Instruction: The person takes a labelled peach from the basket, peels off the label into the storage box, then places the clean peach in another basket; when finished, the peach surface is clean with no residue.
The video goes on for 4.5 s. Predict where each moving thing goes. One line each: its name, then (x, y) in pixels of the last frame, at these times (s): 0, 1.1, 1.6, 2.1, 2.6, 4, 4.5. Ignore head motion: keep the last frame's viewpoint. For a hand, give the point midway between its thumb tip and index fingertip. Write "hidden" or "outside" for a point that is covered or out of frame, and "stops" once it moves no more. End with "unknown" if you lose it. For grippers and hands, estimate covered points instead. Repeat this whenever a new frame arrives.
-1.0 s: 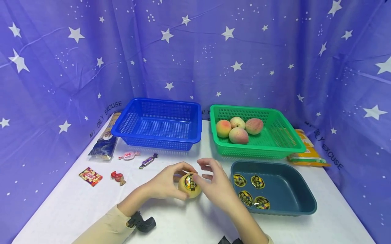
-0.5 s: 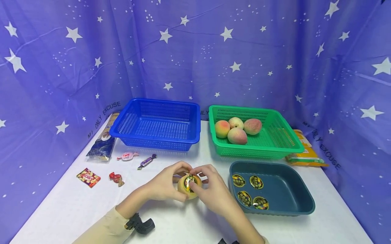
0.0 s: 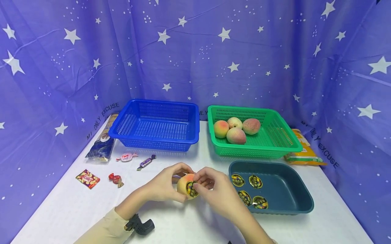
yellow-pink peach: (189, 186) (188, 186) (189, 186) (189, 185) (189, 183) (245, 134) (256, 128)
round black and gold label: (192, 189) (258, 190) (275, 189) (278, 195) stops
left hand: (199, 186) (199, 186) (200, 185) (200, 185) (200, 182) (256, 132) (267, 126)
right hand: (203, 184) (271, 183) (287, 183) (290, 187) (294, 169) (303, 141) (304, 141)

